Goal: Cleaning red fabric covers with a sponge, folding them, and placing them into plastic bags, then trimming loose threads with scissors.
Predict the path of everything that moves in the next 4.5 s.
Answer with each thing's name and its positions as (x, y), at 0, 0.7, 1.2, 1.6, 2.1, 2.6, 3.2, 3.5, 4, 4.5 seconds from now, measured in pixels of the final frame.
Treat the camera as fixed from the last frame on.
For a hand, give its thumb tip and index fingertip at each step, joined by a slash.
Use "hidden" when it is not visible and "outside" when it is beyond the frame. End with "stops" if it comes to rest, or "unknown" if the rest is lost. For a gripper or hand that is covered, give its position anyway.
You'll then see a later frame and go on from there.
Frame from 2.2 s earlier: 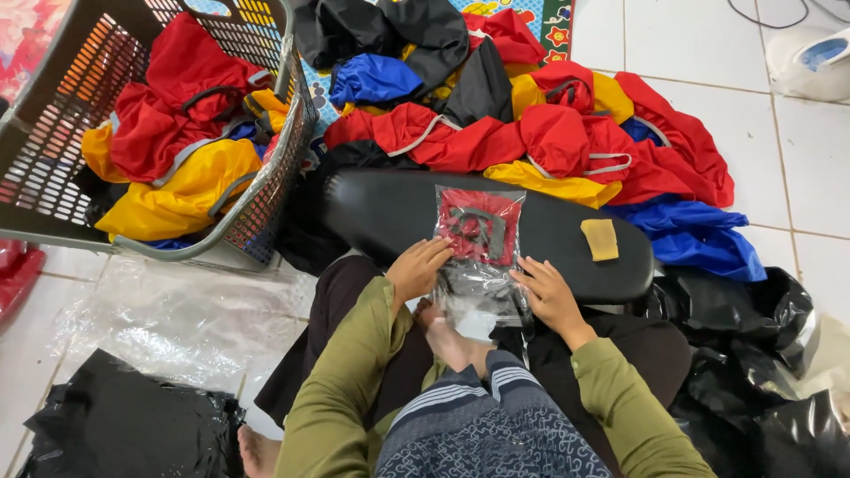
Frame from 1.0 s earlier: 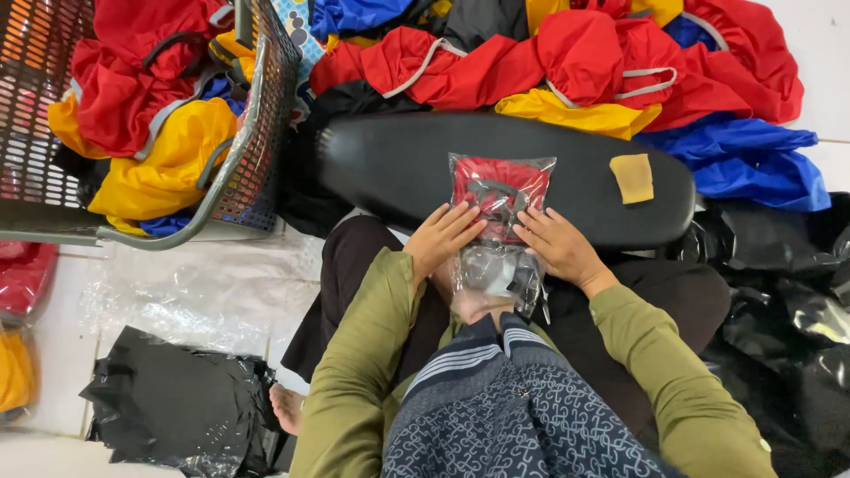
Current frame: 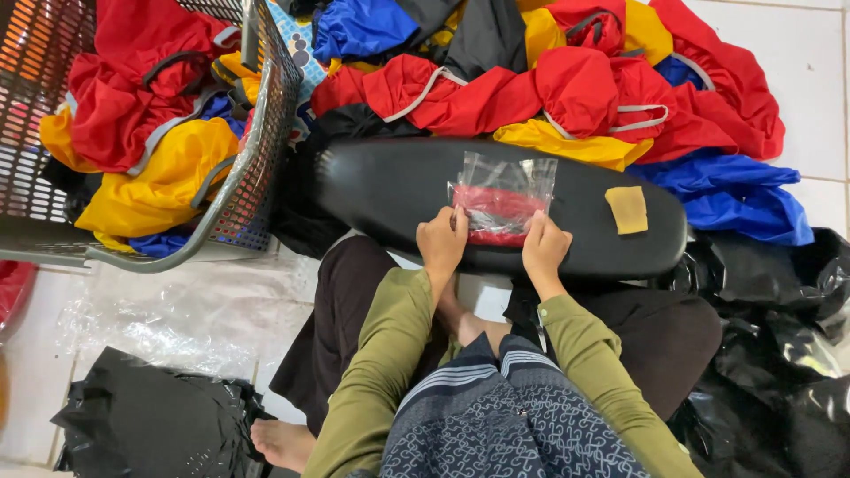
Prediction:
folded red cover in clear plastic bag: (499, 215) (496, 212) (497, 204) (502, 196) (500, 207) (488, 196) (493, 209) (493, 211) (490, 208) (491, 192)
left hand: (460, 210)/(455, 226) (513, 233)/(522, 206) (499, 214)/(493, 182) (500, 210)/(499, 180) (476, 198)/(464, 175) (467, 197)/(453, 170) (451, 232)/(449, 233) (459, 227)/(448, 232) (461, 223)/(447, 229) (483, 208)/(478, 175)
right hand: (537, 213)/(528, 233) (539, 210)/(546, 195) (506, 205)/(510, 176) (507, 202)/(523, 172) (508, 211)/(553, 183) (524, 205)/(527, 196) (526, 235)/(525, 242) (528, 226)/(535, 230) (459, 226)/(455, 192) (480, 207)/(476, 175)

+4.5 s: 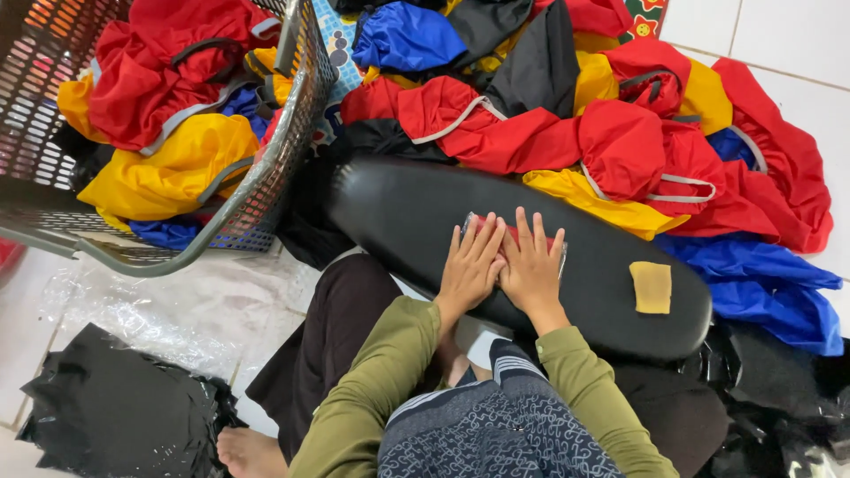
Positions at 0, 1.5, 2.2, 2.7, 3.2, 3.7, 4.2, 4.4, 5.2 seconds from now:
folded red cover in clear plastic bag: (513, 243) (504, 251) (504, 264) (502, 264) (506, 262) (506, 260) (503, 260) (503, 259) (502, 270)
black plastic mailer bag: hidden hidden (126, 412) (104, 418) (363, 224) (421, 182) (416, 173) (419, 172) (481, 220)
left hand: (501, 259)/(503, 224) (504, 261)/(493, 228) (191, 416)/(162, 421) (125, 393)/(127, 403) (413, 257)/(416, 240) (476, 280)/(468, 219) (425, 221)/(421, 209) (421, 218)/(422, 208) (457, 233)/(456, 223)

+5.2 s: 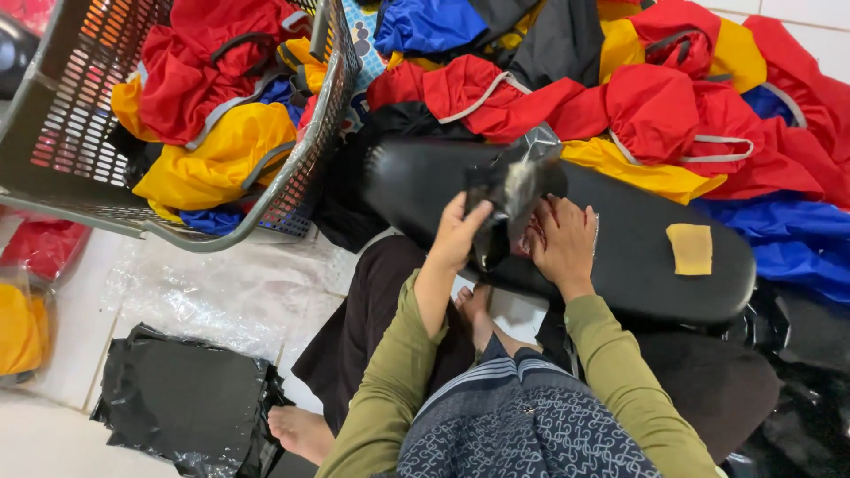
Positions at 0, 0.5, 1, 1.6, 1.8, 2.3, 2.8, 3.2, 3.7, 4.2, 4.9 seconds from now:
folded red cover in clear plastic bag: (534, 236) (532, 226) (568, 245) (569, 289) (578, 266) (587, 280) hidden hidden hidden hidden hidden
black plastic mailer bag: (511, 186) (451, 171) (491, 194) (524, 205) (515, 208) (510, 211) (511, 205) (503, 208) (549, 243) (551, 250) (548, 239)
left hand: (489, 200)/(487, 191) (415, 212)/(404, 175) (487, 221)/(485, 224) (546, 250)/(554, 248) (553, 256)/(559, 252) (555, 250)/(568, 243) (553, 254)/(565, 244) (501, 276)/(540, 238) (512, 277)/(553, 251) (529, 282)/(564, 275) (523, 253)/(512, 268)
right hand: (528, 227)/(538, 200) (527, 226)/(533, 196) (569, 241)/(582, 216) (574, 284)/(588, 261) (570, 263)/(604, 249) (602, 295)/(633, 276) (578, 233)/(561, 227) (565, 234)/(577, 209) (624, 273)/(596, 252) (595, 293)/(566, 282) (582, 258)/(576, 260)

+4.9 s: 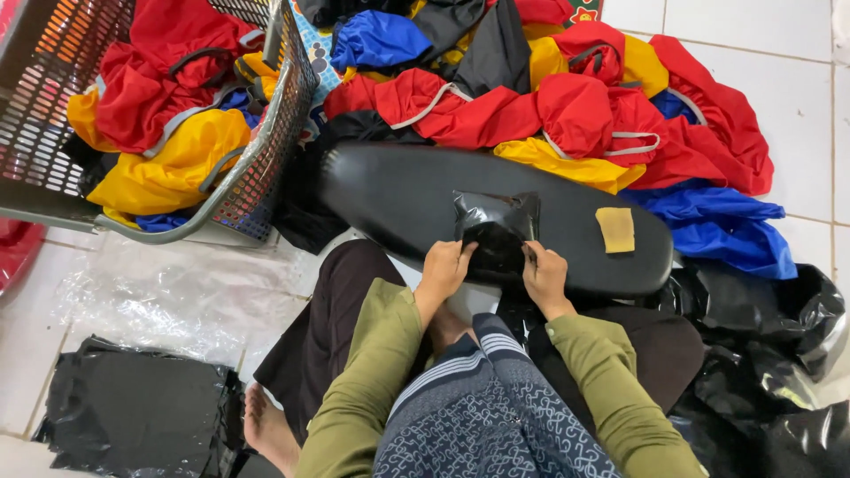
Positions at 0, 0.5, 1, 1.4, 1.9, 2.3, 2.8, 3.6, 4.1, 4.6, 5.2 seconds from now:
black plastic mailer bag: (497, 232) (497, 224) (498, 220) (499, 216) (498, 216) (515, 194) (498, 201) (504, 200) (504, 212) (561, 277) hidden
left hand: (474, 245)/(466, 261) (506, 238)/(512, 212) (501, 241)/(489, 204) (503, 235)/(492, 199) (502, 236)/(495, 198) (449, 207)/(438, 174) (499, 228)/(502, 196) (506, 226)/(506, 198) (482, 231)/(485, 210) (512, 278)/(521, 260) outside
right hand: (529, 248)/(523, 251) (515, 233)/(515, 246) (509, 214)/(525, 190) (506, 213)/(534, 185) (507, 212)/(525, 190) (492, 225)/(482, 221) (489, 211)/(501, 182) (481, 217)/(502, 182) (504, 237)/(534, 211) (565, 298)/(587, 285) (733, 394)/(719, 396)

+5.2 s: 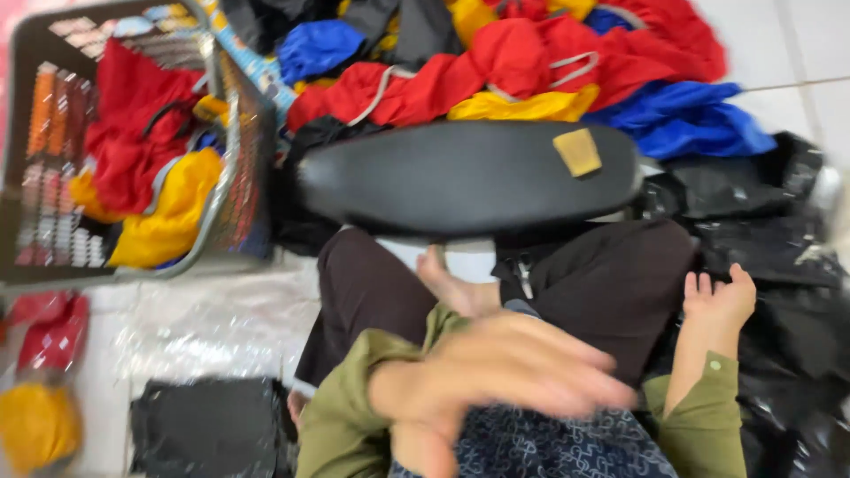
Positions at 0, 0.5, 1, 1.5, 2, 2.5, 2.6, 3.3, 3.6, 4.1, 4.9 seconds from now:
red fabric cover with gray trim: (405, 93) (405, 93) (413, 93) (459, 12) (456, 148) (477, 111) (513, 64) (393, 249) (437, 251) (436, 269) (426, 252)
black-handled scissors: (525, 279) (525, 279) (525, 279) (525, 279) (525, 279) (525, 279) (525, 279) (525, 279) hidden hidden (542, 296)
left hand: (431, 464)/(582, 406) (430, 220)/(489, 189) (422, 152)/(454, 139) (420, 176)/(431, 165) (442, 183)/(408, 159) (312, 222)/(316, 211) (327, 202)/(321, 198) (356, 178)/(358, 174) (404, 192)/(386, 175) (455, 224)/(434, 176) (440, 213)/(393, 220)
right hand: (739, 271)/(731, 279) (506, 145)/(508, 125) (449, 120)/(444, 116) outside (496, 200)/(494, 185) (519, 120)/(524, 103) (526, 93)/(523, 66) (562, 186)/(553, 182) (569, 247)/(573, 248) (517, 285)/(517, 275) (549, 273)/(556, 280)

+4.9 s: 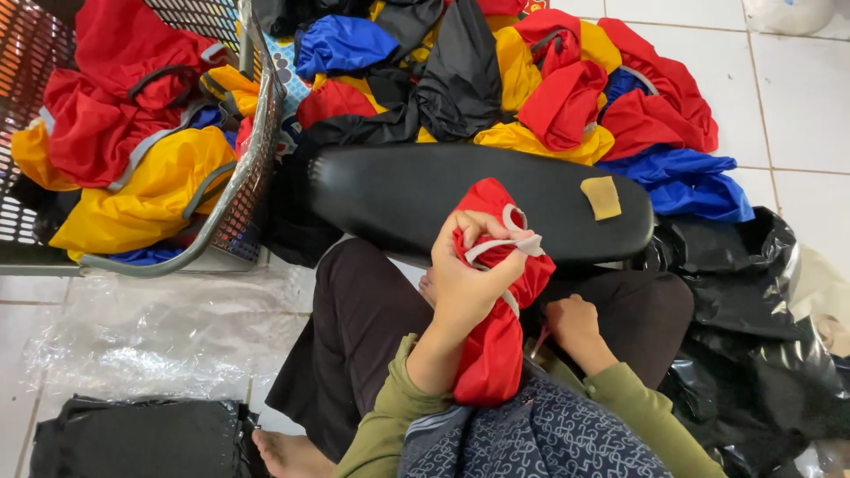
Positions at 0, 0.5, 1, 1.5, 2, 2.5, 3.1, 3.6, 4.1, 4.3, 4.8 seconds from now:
red fabric cover with gray trim: (499, 292) (517, 295) (550, 300) (560, 299) (553, 294) (544, 304) (552, 306) (548, 303) (546, 302) (546, 298) (532, 285)
black-handled scissors: (542, 337) (581, 311) (677, 300) (670, 302) (670, 303) (637, 301) (638, 319) (633, 317) (638, 313) (646, 308) (604, 257)
left hand: (525, 253)/(472, 254) (515, 235)/(531, 228) (570, 289)/(562, 310) (584, 311)/(543, 313) (553, 296)/(581, 274) (573, 290)/(566, 313) (574, 291)/(563, 317) (572, 291)/(559, 318) (570, 289)/(553, 316) (562, 277)/(551, 304) (564, 308)/(558, 317)
right hand: (552, 315)/(558, 323) (588, 323)/(587, 305) (620, 310)/(629, 286) (625, 287)/(634, 278) (635, 290)/(647, 283) (639, 289)/(637, 288) (644, 343)/(689, 322) (652, 335)/(699, 336) (657, 319)/(702, 338) (670, 313)/(714, 335) (585, 250)/(590, 250)

